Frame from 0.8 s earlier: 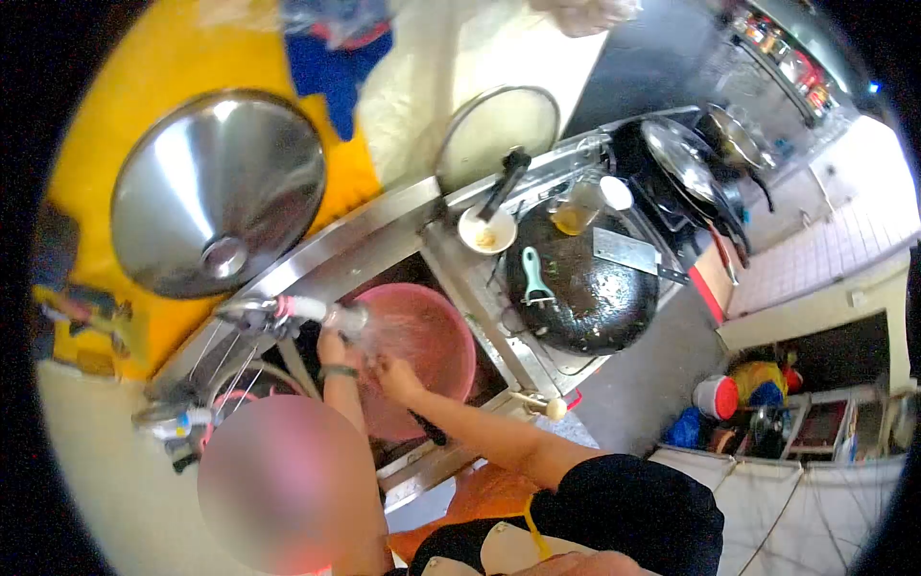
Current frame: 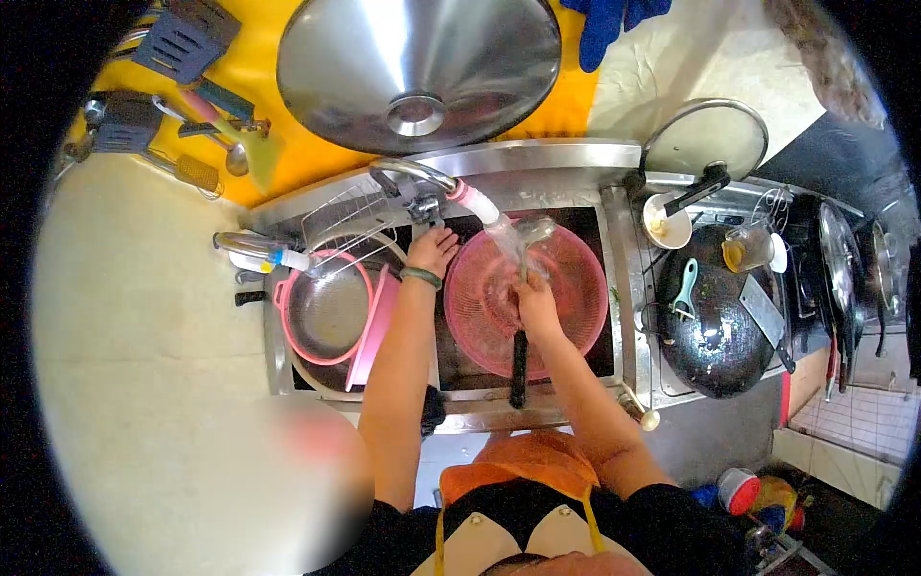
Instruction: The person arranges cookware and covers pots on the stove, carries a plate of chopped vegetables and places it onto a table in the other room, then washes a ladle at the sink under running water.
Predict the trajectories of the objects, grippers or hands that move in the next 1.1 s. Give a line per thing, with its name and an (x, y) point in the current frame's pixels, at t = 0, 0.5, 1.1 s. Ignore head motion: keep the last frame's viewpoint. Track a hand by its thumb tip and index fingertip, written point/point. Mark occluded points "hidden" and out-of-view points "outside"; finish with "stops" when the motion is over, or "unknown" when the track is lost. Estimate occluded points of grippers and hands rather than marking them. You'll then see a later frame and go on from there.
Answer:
steel ladle with black handle: (521, 305) (545, 328) (745, 481)
chrome faucet handle: (426, 212) (433, 201) (701, 510)
left hand: (435, 228)/(443, 229) (439, 202)/(443, 192) (629, 508)/(648, 488)
right hand: (515, 272)/(509, 274) (555, 288)/(544, 303) (748, 490)/(723, 492)

